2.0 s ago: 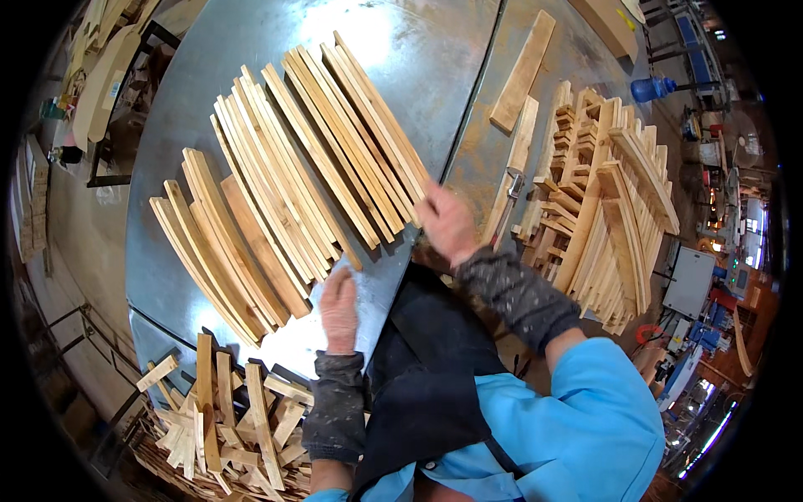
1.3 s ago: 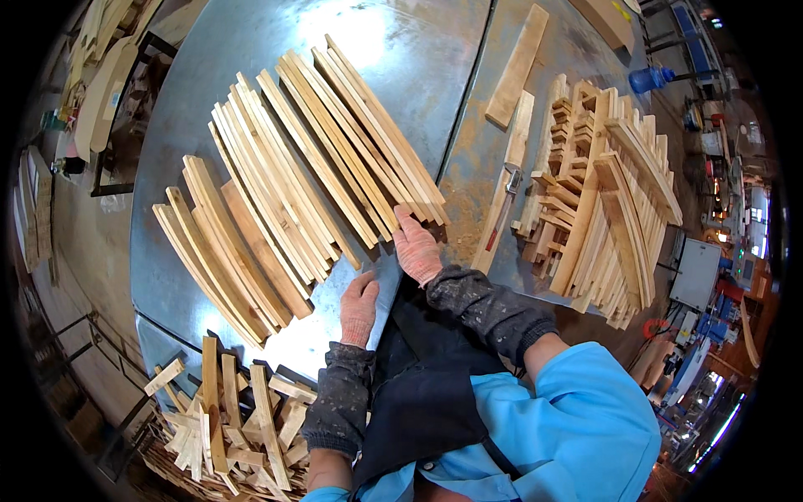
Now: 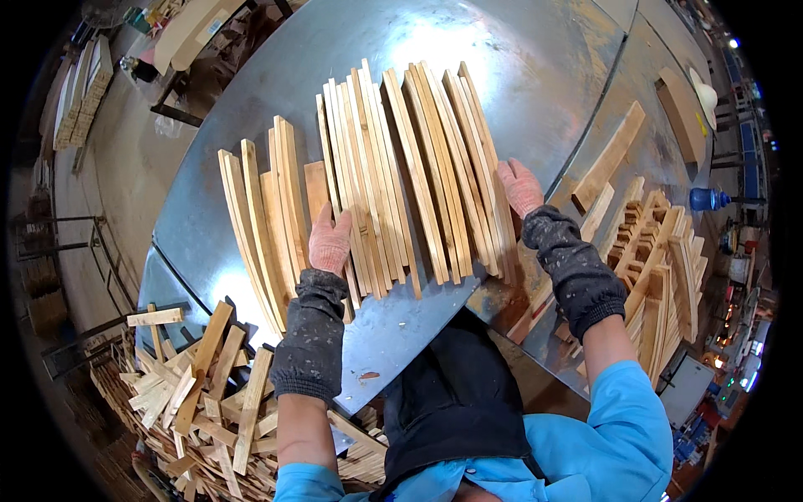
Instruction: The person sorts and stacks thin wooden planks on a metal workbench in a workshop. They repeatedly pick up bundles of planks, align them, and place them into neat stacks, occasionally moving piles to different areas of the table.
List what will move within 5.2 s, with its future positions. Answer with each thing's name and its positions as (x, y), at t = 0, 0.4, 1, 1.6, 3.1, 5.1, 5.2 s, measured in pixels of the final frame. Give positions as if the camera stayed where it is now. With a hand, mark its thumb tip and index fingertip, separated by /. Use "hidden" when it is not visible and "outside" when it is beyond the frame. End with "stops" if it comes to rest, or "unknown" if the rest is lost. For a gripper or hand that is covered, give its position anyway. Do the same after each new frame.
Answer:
large bundle of thin wooden planks: (408, 182) (414, 173) (352, 235) outside outside outside outside
left hand: (349, 215)/(335, 209) (385, 203)/(343, 191) (376, 279)/(317, 258) outside (382, 499)/(386, 501) (394, 450)/(395, 441) (410, 432)/(398, 426)
right hand: (497, 165)/(506, 161) (475, 151)/(484, 158) (446, 164)/(445, 163) (259, 484)/(239, 466) (339, 489)/(322, 476) (408, 454)/(405, 443) (409, 446)/(406, 436)

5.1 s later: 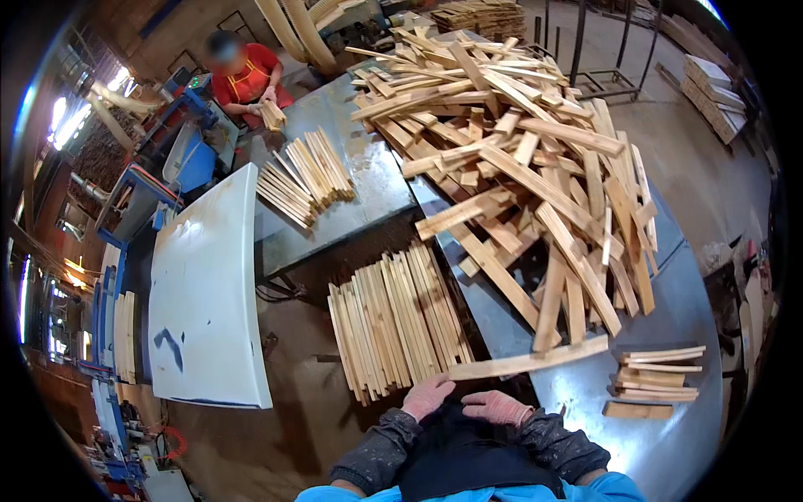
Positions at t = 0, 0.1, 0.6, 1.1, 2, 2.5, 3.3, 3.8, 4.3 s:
small bundle of pale wooden planks: (659, 374) (659, 374) (659, 374) (659, 374) (671, 386) (665, 405) (662, 404) (655, 406) (655, 405)
left hand: (454, 385)/(452, 382) (474, 413)/(481, 401) (466, 395)/(461, 384) (468, 396)/(469, 387) (621, 380)/(626, 359) (609, 427)/(610, 416) (605, 415)/(610, 397) (606, 405)/(607, 397) (605, 406)/(605, 393)
right hand: (464, 412)/(463, 403) (481, 422)/(479, 413) (477, 419)/(481, 410) (486, 421)/(488, 420) (617, 403)/(634, 407) (618, 421)/(622, 435) (622, 422)/(625, 427) stops

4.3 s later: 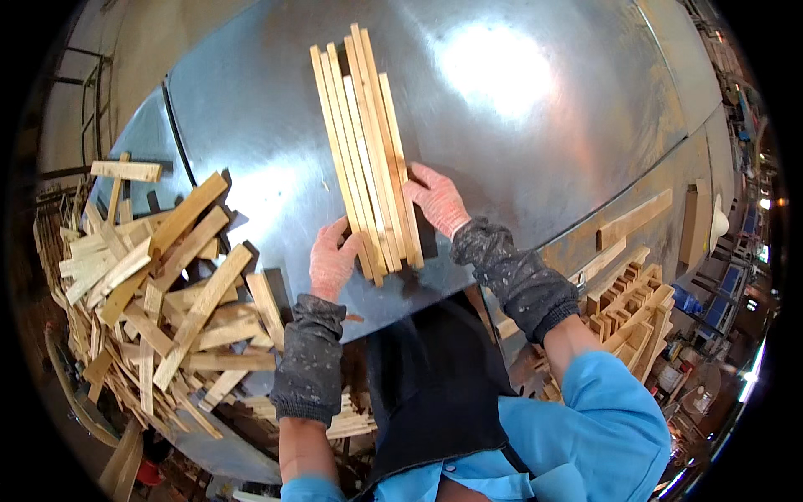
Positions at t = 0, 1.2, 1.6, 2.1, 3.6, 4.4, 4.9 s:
small bundle of pale wooden planks: (361, 157) (335, 412) outside outside outside outside outside
flat brown wooden plank: (400, 169) (362, 463) outside outside outside outside outside
left hand: (360, 234)/(347, 218) (346, 437)/(305, 419) (362, 501)/outside outside outside outside outside
right hand: (404, 184)/(412, 164) (346, 420)/(338, 388) (347, 500)/(328, 489) outside outside outside outside

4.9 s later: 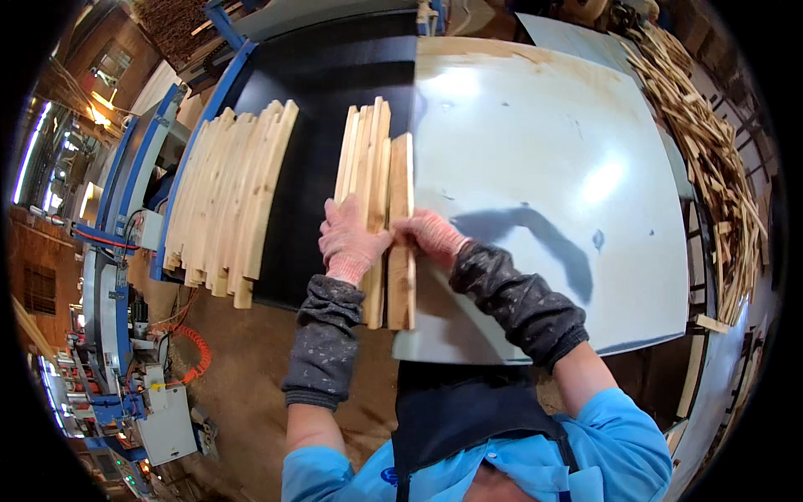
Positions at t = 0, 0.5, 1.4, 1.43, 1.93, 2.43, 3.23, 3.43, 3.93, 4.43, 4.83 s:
small bundle of pale wooden planks: (364, 201) (282, 195) (292, 206) (292, 206) (292, 206) hidden hidden hidden hidden hidden hidden
flat brown wooden plank: (401, 232) (327, 226) (507, 232) (515, 235) (613, 293) (646, 103) (700, 144) stops
left hand: (389, 233)/(349, 195) (304, 218)/(276, 193) (490, 277)/(495, 271) (501, 278)/(505, 272) (554, 277)/(551, 271) (547, 266)/(544, 253) (655, 280)/(650, 270) (680, 326)/(676, 318) (684, 359)/(681, 353) (691, 377)/(690, 374) (674, 421)/(672, 419)
right hand: (395, 221)/(395, 228) (320, 219)/(319, 220) (538, 279)/(507, 273) (539, 291)/(510, 286) (563, 349)/(556, 348) (567, 137)/(559, 142) (673, 356)/(671, 354) (646, 411)/(644, 406) (645, 419)/(643, 410) (643, 497)/outside outside

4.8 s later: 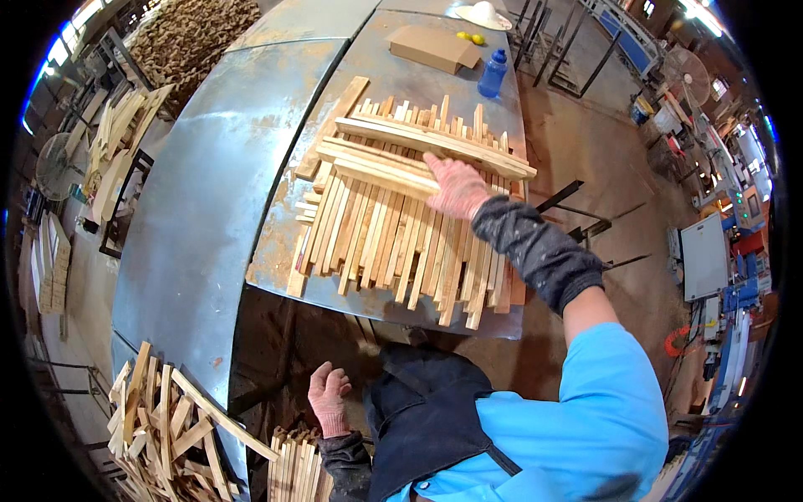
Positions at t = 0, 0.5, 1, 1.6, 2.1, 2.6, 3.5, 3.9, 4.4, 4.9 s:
narrow bundle of long wooden planks: (414, 161) (433, 149) (421, 150) (424, 156) (415, 163) outside outside outside outside outside
left hand: (334, 371)/(328, 362) (361, 350)/(355, 343) (374, 346)/(366, 338) (390, 361)/(382, 355) (418, 421)/(408, 412) (490, 463)/(473, 461) outside outside outside (648, 499)/(644, 501)
right hand: (436, 201)/(439, 157) (447, 186)/(444, 141) (447, 182)/(443, 135) (445, 191)/(444, 142) (437, 191)/(420, 155) (458, 476)/(404, 471) outside outside outside outside

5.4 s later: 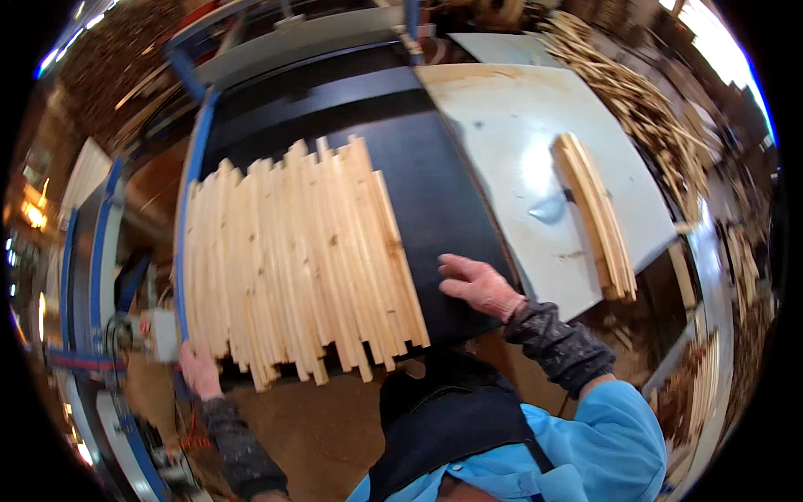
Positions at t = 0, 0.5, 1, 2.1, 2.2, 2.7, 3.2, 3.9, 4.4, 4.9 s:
single long pale wooden plank: (685, 230) (685, 230) (685, 230) (685, 230) (685, 230) (685, 230) (688, 238) (689, 204) (687, 213) (686, 211)
pair of wooden planks: hidden hidden hidden (690, 188) (690, 188) (690, 188) (693, 196) (681, 185) (706, 213) (709, 241)
flat knotty wooden plank: hidden hidden hidden hidden hidden (687, 164) (687, 164) (687, 164) (693, 193) (681, 209)
left hand: (201, 345)/(187, 340) (203, 323)/(196, 313) (452, 250)/(442, 229) (590, 174)/(569, 153) (590, 171)/(571, 149) (671, 216)/(666, 201) (676, 246)/(672, 238) (686, 218)/(681, 218) (688, 228)/(682, 227) (679, 224)/(673, 224)
right hand: (444, 285)/(442, 258) (454, 296)/(456, 271) (587, 335)/(582, 310) (673, 278)/(667, 276) (675, 274)/(668, 273) (681, 255)/(674, 256) (691, 220)/(694, 213) (677, 216)/(683, 209) (702, 243)/(693, 241) (710, 278)/(699, 278)

